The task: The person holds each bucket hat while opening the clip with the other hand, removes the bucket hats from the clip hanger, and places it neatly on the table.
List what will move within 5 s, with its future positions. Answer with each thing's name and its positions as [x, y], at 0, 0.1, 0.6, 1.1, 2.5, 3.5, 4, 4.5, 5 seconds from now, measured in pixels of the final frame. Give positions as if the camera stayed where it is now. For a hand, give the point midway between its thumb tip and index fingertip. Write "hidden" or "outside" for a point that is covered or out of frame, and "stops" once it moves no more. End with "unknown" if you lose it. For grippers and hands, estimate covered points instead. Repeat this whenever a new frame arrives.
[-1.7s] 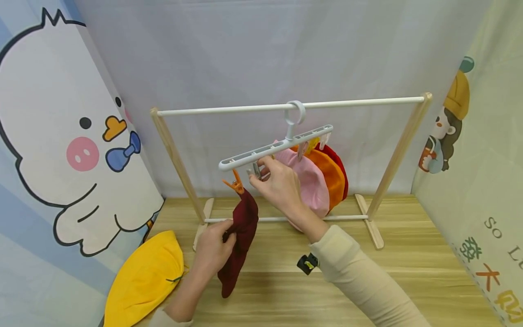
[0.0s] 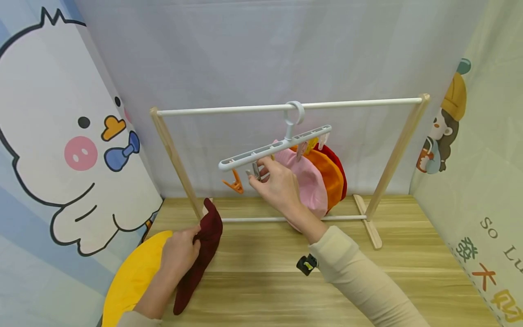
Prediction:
maroon bucket hat: [202, 253] [200, 254] [196, 258] [195, 260] [206, 262] [207, 268] stops
left hand: [200, 229] [199, 230] [195, 231] [193, 233] [217, 250] [233, 263] stops

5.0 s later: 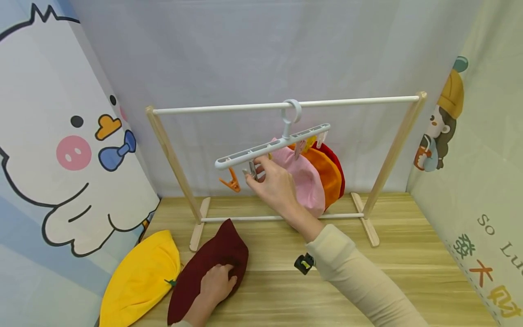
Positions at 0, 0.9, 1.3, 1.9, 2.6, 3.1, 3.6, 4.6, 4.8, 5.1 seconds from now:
left hand: [234, 266] [234, 267] [234, 268] [234, 269] [237, 261] [240, 252] [245, 247] [261, 232] [264, 230] [267, 225]
right hand: [249, 171] [247, 170] [246, 169] [241, 165] [240, 164] [241, 165] [250, 165] [272, 169] [276, 170] [283, 171]

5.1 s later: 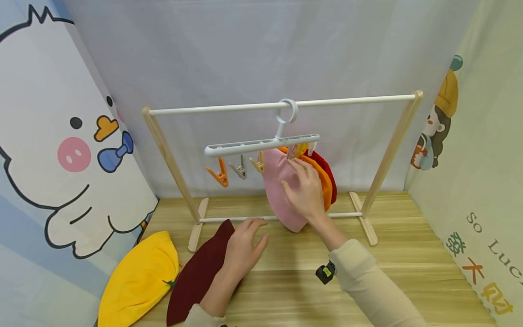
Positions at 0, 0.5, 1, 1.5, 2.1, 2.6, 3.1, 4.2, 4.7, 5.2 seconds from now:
pink bucket hat: [286, 192] [286, 192] [289, 190] [289, 190] [291, 192] [294, 196] [298, 202] [293, 214] stops
left hand: [265, 225] [270, 216] [272, 208] [274, 202] [281, 195] [286, 192] [289, 182] [288, 166] stops
right hand: [281, 171] [292, 173] [298, 179] [300, 186] [301, 192] [306, 192] [308, 197] [304, 210] [303, 216] [301, 218]

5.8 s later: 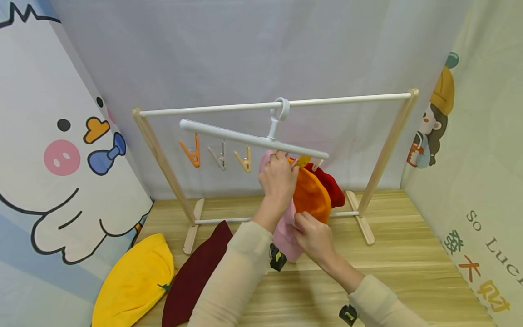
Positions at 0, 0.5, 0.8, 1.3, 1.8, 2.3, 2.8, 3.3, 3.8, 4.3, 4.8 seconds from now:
pink bucket hat: [286, 220] [285, 220] [285, 219] [285, 216] [283, 216] [281, 218] [281, 224] [287, 254] [283, 264] [282, 267] [282, 270]
right hand: [291, 223] [288, 224] [291, 224] [295, 221] [292, 223] [289, 224] [290, 225] [288, 228] [281, 234] [283, 235] [287, 241]

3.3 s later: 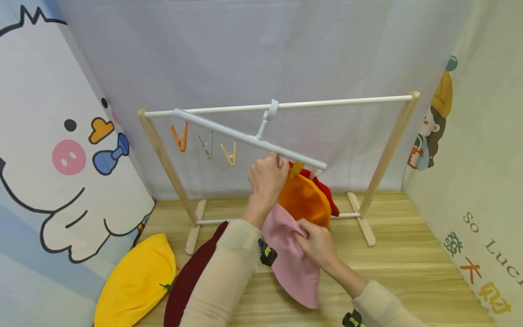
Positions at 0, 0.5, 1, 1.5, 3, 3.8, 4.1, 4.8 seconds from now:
pink bucket hat: [289, 253] [285, 263] [284, 267] [283, 270] stops
right hand: [290, 228] [283, 234] [284, 234] [288, 241] [297, 243] [304, 238] [310, 237] [315, 226]

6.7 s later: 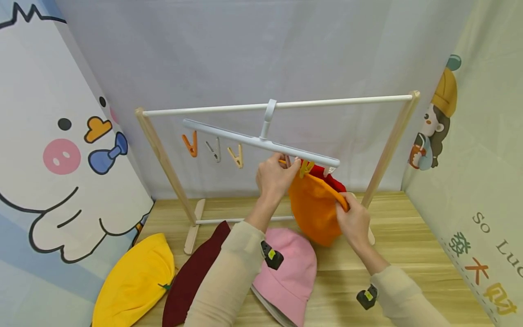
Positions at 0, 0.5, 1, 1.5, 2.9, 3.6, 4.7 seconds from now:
orange bucket hat: [315, 207] [317, 212] [318, 216] [318, 219] [313, 228] [308, 233] [304, 234]
left hand: [289, 164] [288, 164] [287, 165] [285, 165] [285, 169] [293, 175] [293, 174]
right hand: [330, 197] [330, 198] [327, 202] [325, 205] [319, 213] [312, 219] [304, 227]

